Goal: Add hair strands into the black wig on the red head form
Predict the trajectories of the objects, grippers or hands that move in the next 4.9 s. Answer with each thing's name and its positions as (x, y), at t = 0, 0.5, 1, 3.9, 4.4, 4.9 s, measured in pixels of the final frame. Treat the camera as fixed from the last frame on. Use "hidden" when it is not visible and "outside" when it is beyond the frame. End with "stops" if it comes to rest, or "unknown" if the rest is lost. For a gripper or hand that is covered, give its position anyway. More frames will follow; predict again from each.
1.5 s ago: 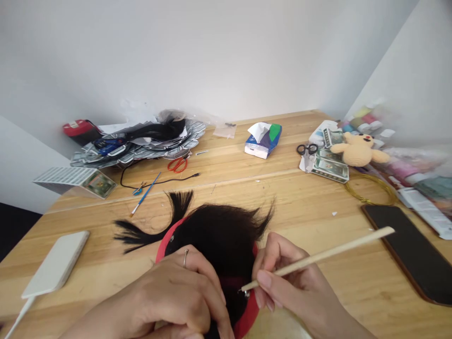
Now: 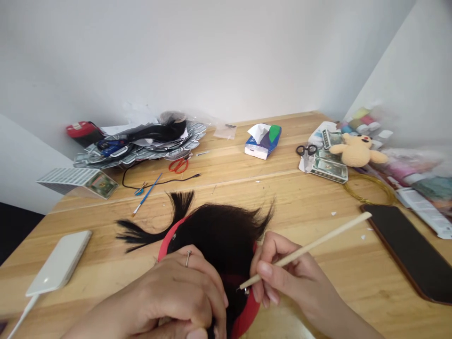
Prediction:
wooden-handled hair hook needle: (305, 250) (308, 249) (313, 252) hidden hidden (343, 288)

